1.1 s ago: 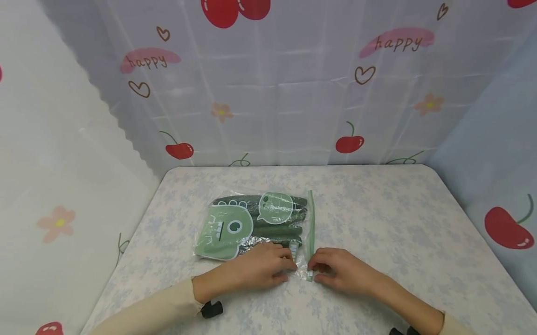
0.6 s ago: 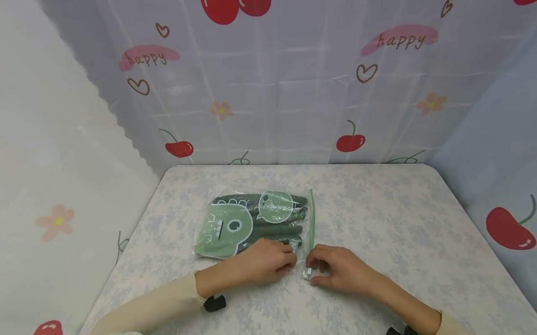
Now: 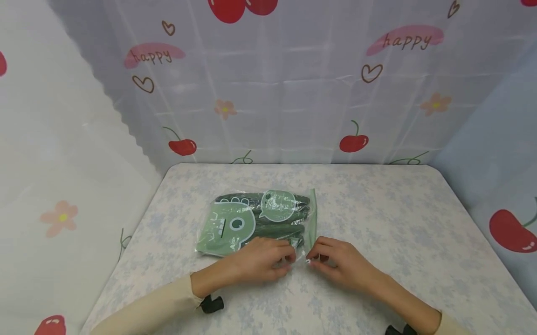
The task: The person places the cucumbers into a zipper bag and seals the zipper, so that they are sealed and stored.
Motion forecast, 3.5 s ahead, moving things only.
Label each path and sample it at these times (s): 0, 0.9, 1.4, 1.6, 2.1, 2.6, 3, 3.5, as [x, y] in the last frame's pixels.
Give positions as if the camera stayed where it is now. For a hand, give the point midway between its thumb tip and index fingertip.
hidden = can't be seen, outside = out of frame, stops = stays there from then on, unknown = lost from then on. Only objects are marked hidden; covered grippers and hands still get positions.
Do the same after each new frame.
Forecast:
left hand: [294, 266] [304, 264] [304, 269] [305, 270] stops
right hand: [311, 264] [315, 259] [319, 252] [321, 247] [323, 237] [322, 226] [321, 217] unknown

